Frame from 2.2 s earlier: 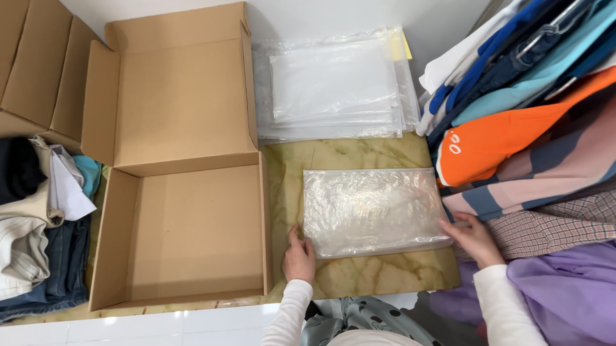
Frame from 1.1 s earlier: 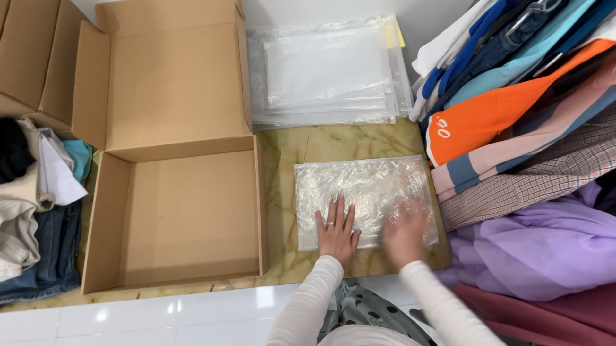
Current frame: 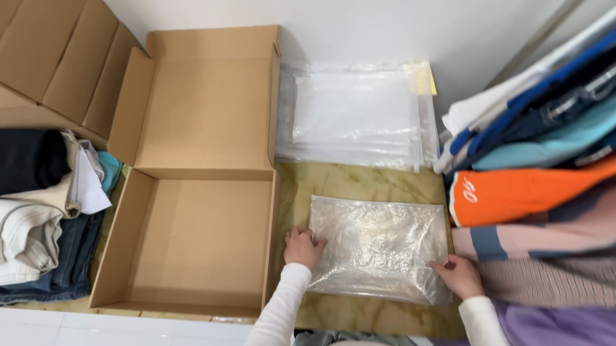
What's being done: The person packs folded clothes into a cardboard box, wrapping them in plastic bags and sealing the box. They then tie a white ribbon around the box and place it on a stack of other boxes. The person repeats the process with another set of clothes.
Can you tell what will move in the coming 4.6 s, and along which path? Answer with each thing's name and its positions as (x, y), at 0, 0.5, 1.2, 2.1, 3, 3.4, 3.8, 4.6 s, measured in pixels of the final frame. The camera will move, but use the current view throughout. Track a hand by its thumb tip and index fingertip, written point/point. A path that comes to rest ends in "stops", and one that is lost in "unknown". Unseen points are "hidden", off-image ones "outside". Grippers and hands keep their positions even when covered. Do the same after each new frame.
cardboard mailer box: (197, 178) (197, 178) (197, 178) (197, 178) (218, 172) (202, 172) (209, 187) (225, 257)
clear plastic zip bag: (378, 248) (375, 246) (373, 105) (367, 98) hidden hidden hidden hidden
left hand: (325, 242)/(315, 244) (322, 243)/(297, 239) (309, 102)/(294, 94) (258, 132)/(255, 121) (162, 125)/(153, 115) (138, 129)/(135, 117) (109, 190)/(128, 178) (139, 307)/(153, 292)
right hand: (429, 265)/(445, 271) (423, 261)/(436, 265) (437, 100)/(439, 104) (379, 125)/(387, 106) (281, 224)/(296, 209) (292, 216)/(302, 209) (307, 212)/(319, 207) (309, 272)/(318, 250)

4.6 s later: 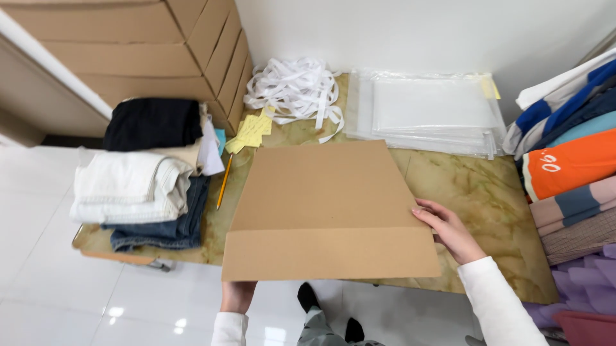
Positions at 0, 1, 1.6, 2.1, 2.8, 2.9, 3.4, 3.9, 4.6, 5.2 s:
cardboard mailer box: (329, 207) (329, 213) (313, 153) (293, 127) (305, 147) (312, 171) (322, 204) (284, 158) outside outside
left hand: (237, 258)/(246, 249) (244, 260)/(248, 250) (210, 190)/(209, 172) (212, 138)/(203, 120) (218, 174)/(209, 153) (219, 196)/(219, 180) (252, 252)/(256, 250) (214, 247)/(219, 230) outside outside
right hand: (416, 210)/(413, 202) (420, 218)/(410, 229) (421, 144)/(420, 130) (393, 91)/(397, 78) (413, 141)/(416, 118) (418, 170)/(407, 158) (404, 223)/(398, 223) (398, 179)/(384, 174) outside outside

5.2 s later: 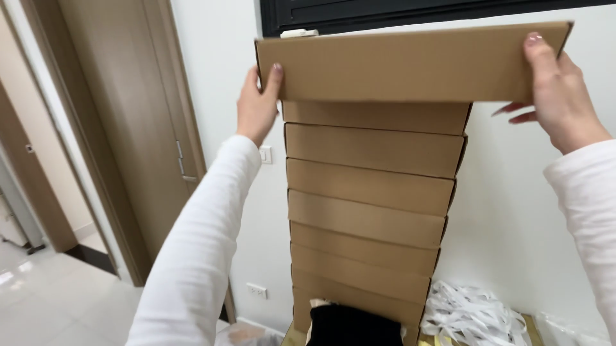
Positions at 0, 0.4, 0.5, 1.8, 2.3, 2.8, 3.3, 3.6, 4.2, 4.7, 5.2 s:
cardboard mailer box: (404, 65) (386, 50) (383, 49) hidden hidden hidden hidden hidden hidden hidden hidden
left hand: (277, 67)/(272, 70) (278, 55)/(272, 52) (278, 59)/(273, 58) outside outside outside outside outside outside outside outside
right hand: (539, 32)/(519, 53) (484, 48)/(489, 49) (476, 53)/(481, 54) outside outside outside outside outside outside outside outside

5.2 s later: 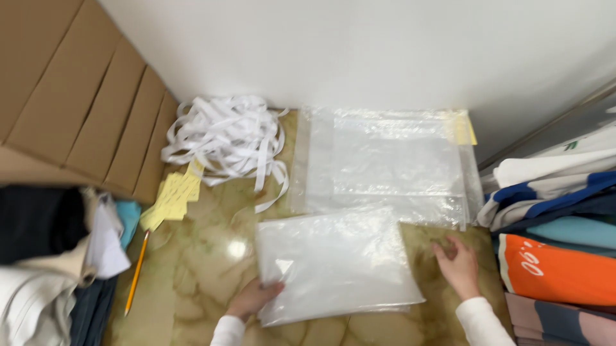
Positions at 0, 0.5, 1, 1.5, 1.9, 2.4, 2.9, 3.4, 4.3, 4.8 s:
stack of small clear plastic bags: (335, 264) (302, 280) (301, 278) (301, 278) (301, 278) (300, 290) (266, 290) (211, 315) stops
small clear plastic bag: (397, 159) (383, 150) (391, 179) (304, 308) (298, 314) (295, 301) (259, 296) (206, 318) stops
stack of large clear plastic bags: (385, 165) (385, 165) (385, 165) (385, 165) (385, 165) (385, 165) (385, 165) (385, 165) (376, 281) (384, 309)
left hand: (283, 285)/(281, 283) (245, 313)/(236, 310) (240, 286)/(255, 275) (239, 320)/(240, 304) (230, 320)/(231, 320) (224, 323)/(212, 332) (203, 330)/(188, 336) (186, 325)/(167, 311) (250, 281)/(293, 288) (317, 307)/(309, 303)
right hand: (434, 246)/(448, 236) (426, 170)/(417, 178) (411, 164)/(401, 157) (373, 303)/(368, 299) (389, 309)/(398, 313) (371, 288)/(388, 285) (327, 287)/(343, 302) (339, 268)/(342, 271) (409, 326)/(406, 322) (482, 315)/(504, 307)

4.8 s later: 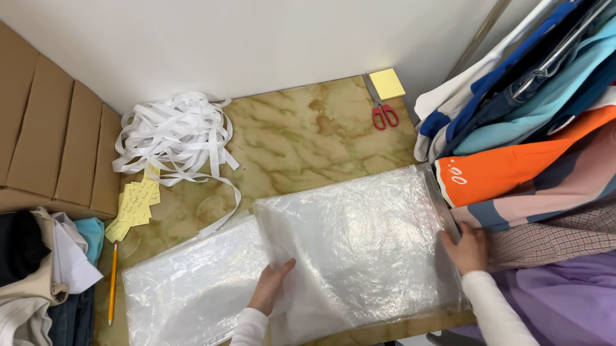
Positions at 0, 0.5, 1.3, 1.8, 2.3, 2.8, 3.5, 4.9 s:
stack of large clear plastic bags: (358, 252) (358, 253) (362, 159) (359, 154) (344, 228) (358, 237) (374, 194) (228, 267)
left hand: (290, 259)/(287, 262) (286, 250)/(288, 255) (286, 225)/(275, 206) (270, 210)/(263, 209) (266, 206)/(258, 206) (405, 258)/(394, 258) (326, 209)/(323, 199) (146, 299)/(132, 309)
right hand: (441, 230)/(459, 219) (425, 234)/(443, 232) (428, 199)/(436, 183) (422, 181)/(425, 179) (389, 201)/(388, 199) (385, 228)/(385, 223) (402, 196)/(401, 182) (265, 215)/(286, 198)

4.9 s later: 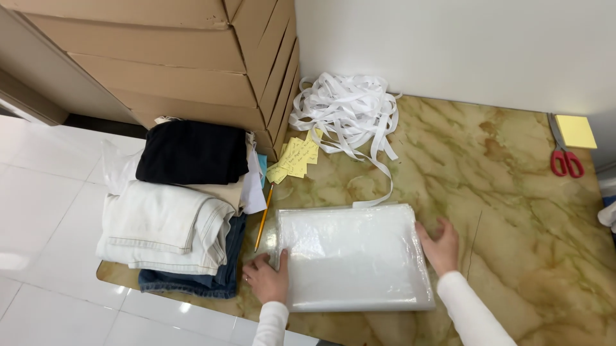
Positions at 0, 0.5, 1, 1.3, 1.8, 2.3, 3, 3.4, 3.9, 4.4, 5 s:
stack of large clear plastic bags: (353, 258) (349, 261) (434, 300) (523, 260) (489, 155) (488, 142) stops
pile of white ribbon: (345, 112) (345, 112) (345, 112) (345, 112) (345, 112) (345, 112) (345, 112) (352, 114) (371, 103) (365, 112) (365, 112)
yellow pencil: (263, 218) (263, 218) (263, 218) (263, 218) (263, 218) (263, 218) (263, 218) (263, 218) (263, 218) (267, 215) (416, 203)
left hand: (286, 256)/(267, 258) (294, 255)/(286, 263) (372, 293)/(372, 294) (449, 235)/(448, 238) (444, 137)/(436, 141) (442, 151)/(420, 145) (335, 176)/(332, 163) (339, 196)/(336, 177) (326, 199)/(326, 186) (263, 239)/(258, 239) (402, 228)/(394, 223)
right hand: (417, 226)/(440, 217) (397, 245)/(407, 251) (494, 293)/(502, 298) (604, 259)/(606, 265) (549, 147)/(562, 155) (498, 172)/(508, 148) (370, 185)/(376, 151) (347, 144)/(334, 130) (368, 133)/(367, 116) (324, 218)/(324, 206) (410, 219)/(399, 218)

